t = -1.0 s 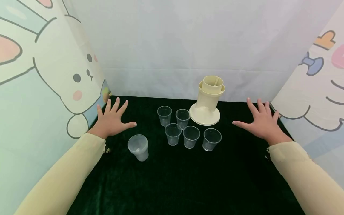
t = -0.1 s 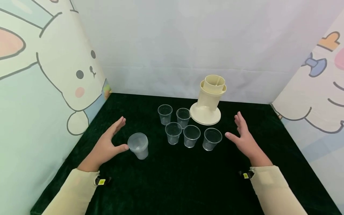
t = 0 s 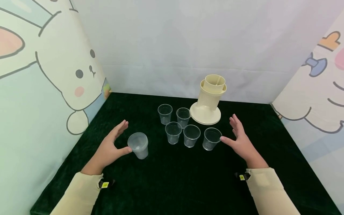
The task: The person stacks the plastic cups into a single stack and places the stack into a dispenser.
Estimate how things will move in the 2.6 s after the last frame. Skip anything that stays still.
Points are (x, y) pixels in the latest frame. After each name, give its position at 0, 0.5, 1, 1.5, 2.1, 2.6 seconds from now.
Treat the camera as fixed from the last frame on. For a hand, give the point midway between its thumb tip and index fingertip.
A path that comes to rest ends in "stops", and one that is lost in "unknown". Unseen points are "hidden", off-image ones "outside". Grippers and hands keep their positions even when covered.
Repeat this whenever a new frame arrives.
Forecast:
clear plastic cup: (212, 139) (212, 139) (211, 138) (213, 136) (217, 120) (206, 104)
left hand: (127, 134) (138, 141) stops
right hand: (229, 125) (218, 132) (215, 134) (217, 131) (221, 113) (208, 97)

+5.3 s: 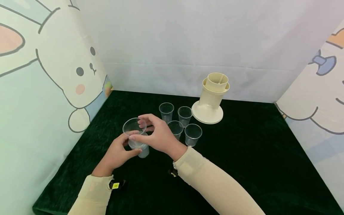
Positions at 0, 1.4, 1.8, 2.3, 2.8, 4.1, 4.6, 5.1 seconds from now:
clear plastic cup: (136, 131) (139, 141) hidden hidden hidden hidden hidden hidden
right hand: (134, 127) (139, 138) (141, 137) (151, 136) (175, 129) (197, 127) (193, 130) (193, 131)

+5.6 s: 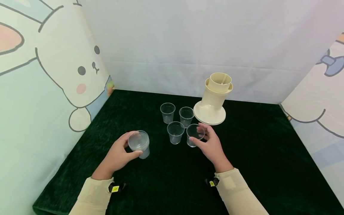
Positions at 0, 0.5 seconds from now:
right hand: (196, 130) (199, 123)

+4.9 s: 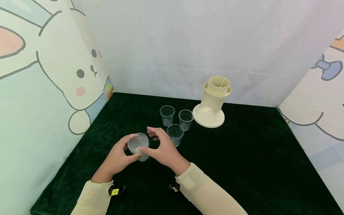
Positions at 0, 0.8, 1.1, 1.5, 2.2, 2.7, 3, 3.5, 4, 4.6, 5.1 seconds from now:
clear plastic cup: (175, 134) (175, 134) (175, 134) (175, 134) (175, 135) (174, 135) (175, 135) (171, 131) (163, 127) (151, 126) (140, 128)
right hand: (142, 138) (165, 129) (173, 125) (178, 124) (175, 130) (175, 132) (174, 131) (171, 126) (163, 123) (149, 122) (138, 124)

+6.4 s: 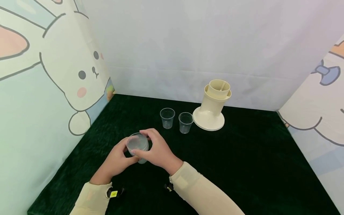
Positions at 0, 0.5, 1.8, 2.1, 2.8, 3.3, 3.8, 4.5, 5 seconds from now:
stack of clear plastic cups: (139, 149) (139, 149) (142, 145) (145, 139) (149, 136) stops
clear plastic cup: (185, 122) (185, 122) (185, 122) (185, 122) (185, 122) (185, 122) (186, 122) (186, 122) (178, 118)
left hand: (139, 147) (139, 147) (142, 143) (146, 137) (148, 133) stops
right hand: (134, 142) (136, 144) (172, 120) (186, 114) (188, 115) (186, 117) (186, 117) (186, 117) (179, 112)

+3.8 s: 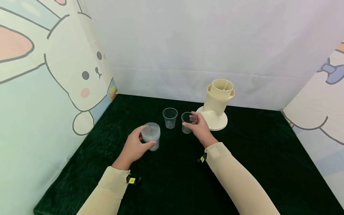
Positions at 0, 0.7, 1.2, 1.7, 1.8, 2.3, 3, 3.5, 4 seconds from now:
clear plastic cup: (189, 122) (189, 122) (181, 119) (171, 113) (169, 111) (155, 113) (150, 120) (151, 126) (152, 130)
right hand: (188, 117) (189, 117) (181, 112) (169, 106) (167, 104) (153, 105) (145, 114) (147, 120) (149, 126)

